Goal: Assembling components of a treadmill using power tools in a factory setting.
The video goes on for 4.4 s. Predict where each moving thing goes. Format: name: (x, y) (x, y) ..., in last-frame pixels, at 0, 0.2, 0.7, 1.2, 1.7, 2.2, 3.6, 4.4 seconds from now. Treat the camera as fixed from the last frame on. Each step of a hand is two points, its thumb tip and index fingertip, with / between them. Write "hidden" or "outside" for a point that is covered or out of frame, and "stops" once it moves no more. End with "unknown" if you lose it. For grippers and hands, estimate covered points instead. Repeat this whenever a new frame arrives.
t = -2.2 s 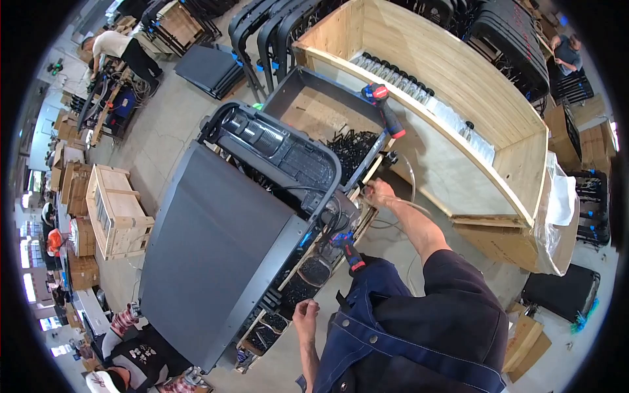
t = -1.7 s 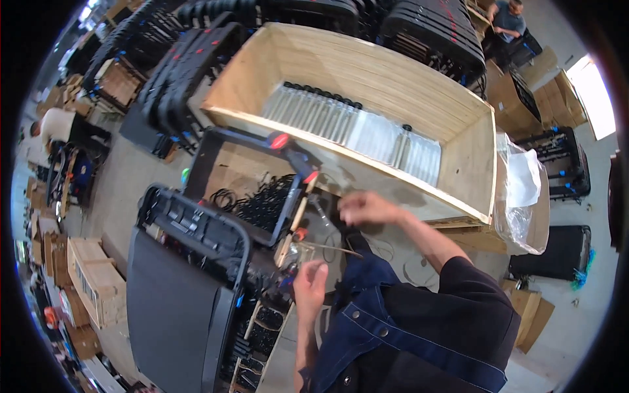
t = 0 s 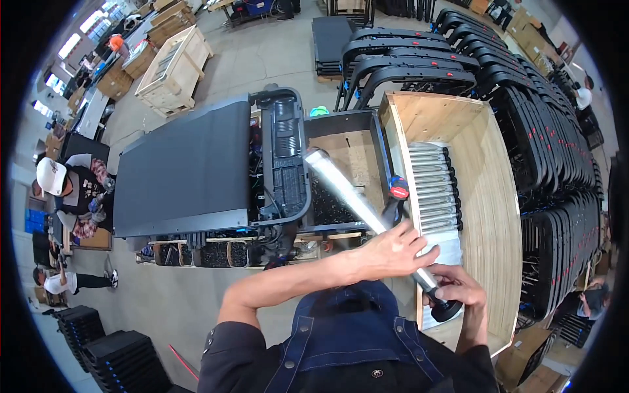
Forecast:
steel roller with black pulley: (378, 228) (322, 276) (281, 233) (308, 219) (298, 241) (259, 230) (232, 219) (260, 221)
small black drive belt: hidden hidden (322, 162) (337, 172) (296, 221) (290, 194) hidden hidden
left hand: (413, 264)/(438, 245) (350, 296)/(360, 256) (285, 236)/(291, 228) (313, 203)/(314, 200) (308, 234)/(301, 217) (288, 195)/(282, 182) (225, 222)/(223, 221) (263, 227)/(260, 229)
right hand: (442, 288)/(424, 271) (367, 213)/(363, 215) (320, 157)/(318, 163) (345, 170)/(341, 172) (307, 229)/(310, 226) (290, 211)/(285, 177) (213, 95)/(224, 101) (258, 86)/(276, 91)

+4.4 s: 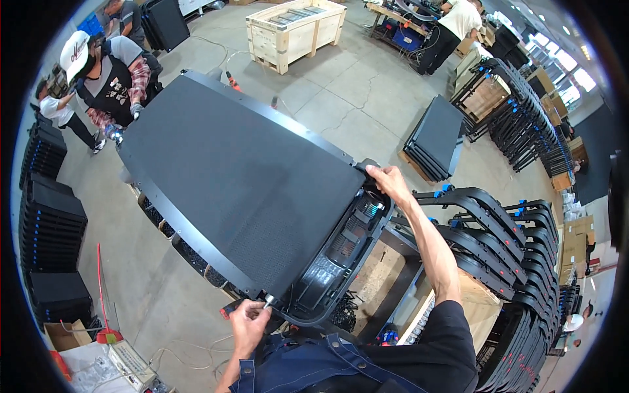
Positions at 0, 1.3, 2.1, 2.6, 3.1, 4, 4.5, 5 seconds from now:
black treadmill deck: (258, 201) (284, 218) stops
blue and red drill with long bit: (388, 335) (388, 335) (388, 335) (388, 335) (388, 335) (336, 372) (344, 364) (353, 359)
long black bolt: hidden hidden (307, 309) (287, 304) hidden hidden hidden hidden
left hand: (268, 308)/(264, 306) (275, 300)/(265, 297) (276, 293)/(288, 295) (270, 287)/(280, 293) (272, 292)/(273, 289) (271, 294)/(274, 292) (270, 294)/(273, 291) (265, 293)/(276, 291)
right hand: (368, 167)/(377, 185) (339, 300)/(340, 300) (314, 318)/(316, 315) (293, 313)/(295, 310) (310, 325)/(317, 317) (311, 372)/(325, 361) (318, 368)/(322, 360) (327, 363)/(332, 355)

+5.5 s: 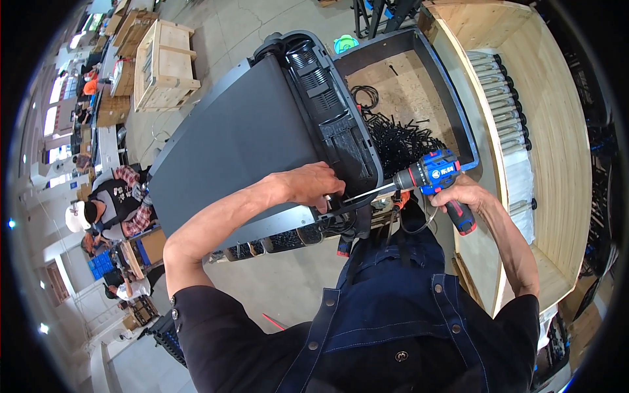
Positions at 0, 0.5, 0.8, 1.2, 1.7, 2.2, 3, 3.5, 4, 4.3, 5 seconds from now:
black treadmill deck: (263, 147) (263, 147) (263, 147) (263, 147) (263, 147) (263, 147) (206, 198) (223, 85) (284, 134) (285, 145) (257, 151)
blue and red drill with long bit: (435, 176) (432, 168) (430, 181) (478, 154) (474, 126) (468, 134) stops
left hand: (325, 211)/(339, 194) (268, 196)/(252, 185) (260, 204)/(247, 194) (262, 205)/(248, 195) (267, 198)/(252, 188) (264, 234)/(240, 211) (144, 287)/(129, 285) (86, 171)/(85, 166) (177, 124)/(180, 128) (182, 192)/(178, 184) (200, 235)/(197, 228)
right hand: (436, 204)/(432, 192) (433, 195)/(423, 178) (432, 207)/(426, 185) (463, 171)/(465, 153) (469, 148)/(481, 136) (307, 235)/(311, 220) (203, 312)/(196, 260) (284, 129)/(270, 122) (316, 202)/(303, 197) (317, 185)/(305, 181) (348, 176)/(339, 173)

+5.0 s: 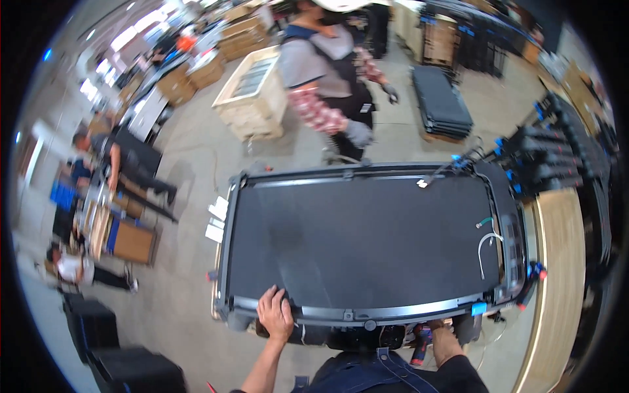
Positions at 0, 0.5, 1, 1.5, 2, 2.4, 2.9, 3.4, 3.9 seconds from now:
blue and red drill with short bit: (422, 341) (422, 341) (422, 341) (419, 333) (424, 344) (444, 358) (463, 344) stops
left hand: (285, 302)/(282, 292) (286, 304)/(284, 296) (287, 295)/(285, 288) (295, 317)/(293, 310) (390, 341)/(392, 333) (390, 341)/(390, 339) (396, 335)/(399, 337) (411, 332)/(416, 333) (426, 322)/(423, 326)
right hand: (442, 297)/(434, 293) (457, 306)/(452, 299) (414, 326)/(413, 312) (417, 345)/(427, 335) (429, 357)/(438, 336) (449, 373)/(445, 360) (452, 362)/(450, 348) (456, 359)/(454, 340) (460, 353)/(460, 336)

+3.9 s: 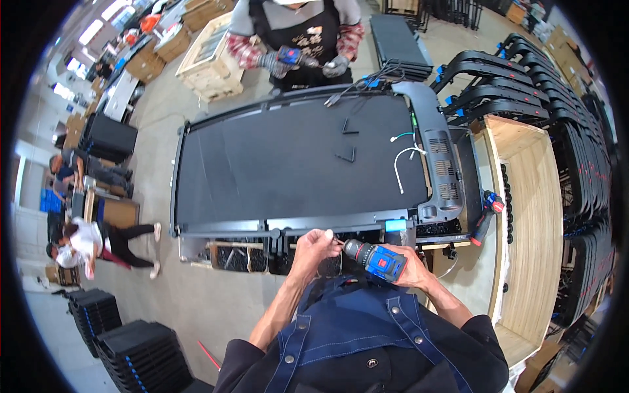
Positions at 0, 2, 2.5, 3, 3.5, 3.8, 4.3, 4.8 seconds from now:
blue and red drill with short bit: (379, 260) (423, 240) (411, 224) (409, 220) (397, 217) (415, 227) (412, 268) (410, 264)
small black screw: (336, 240) (378, 211) hidden hidden hidden hidden hidden hidden
left hand: (330, 231)/(331, 238) (370, 210)/(370, 207) (370, 210)/(372, 206) (370, 211)/(375, 205) (376, 210)/(376, 205) (350, 250)/(347, 246) (335, 271)/(336, 266) (332, 272)/(331, 271)
right hand: (378, 274)/(376, 253) (418, 256)/(419, 243) (421, 242)/(423, 232) (419, 235)/(417, 224) (416, 223)/(406, 210) (429, 236)/(415, 216) (418, 280)/(414, 267) (411, 282)/(414, 268)

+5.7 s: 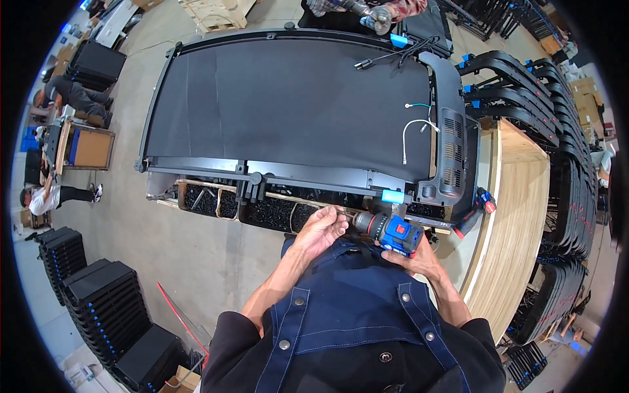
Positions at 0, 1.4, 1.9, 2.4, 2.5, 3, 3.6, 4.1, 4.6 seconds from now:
black treadmill deck: (305, 113) (305, 113) (305, 113) (305, 113) (305, 113) (305, 113) (317, 115) (185, 168) (106, 176)
blue and red drill with short bit: (394, 233) (415, 210) (409, 225) (354, 234) (355, 229) (344, 225) (353, 228) hidden hidden
left hand: (330, 208)/(338, 209) (377, 203)/(387, 211) (275, 202)/(271, 196) (258, 187)/(270, 172) (274, 188)/(271, 164) (235, 192)/(232, 167) (218, 185)/(216, 170) (98, 269)/(76, 240) (67, 303)/(52, 286)
right hand: (384, 257)/(386, 235) (417, 213)/(412, 192) (411, 238)/(396, 207) (339, 248)/(356, 235) (347, 241)/(363, 235) (328, 229)/(337, 225) (327, 159)/(314, 153) (200, 156)/(195, 173) (132, 216)/(137, 228)

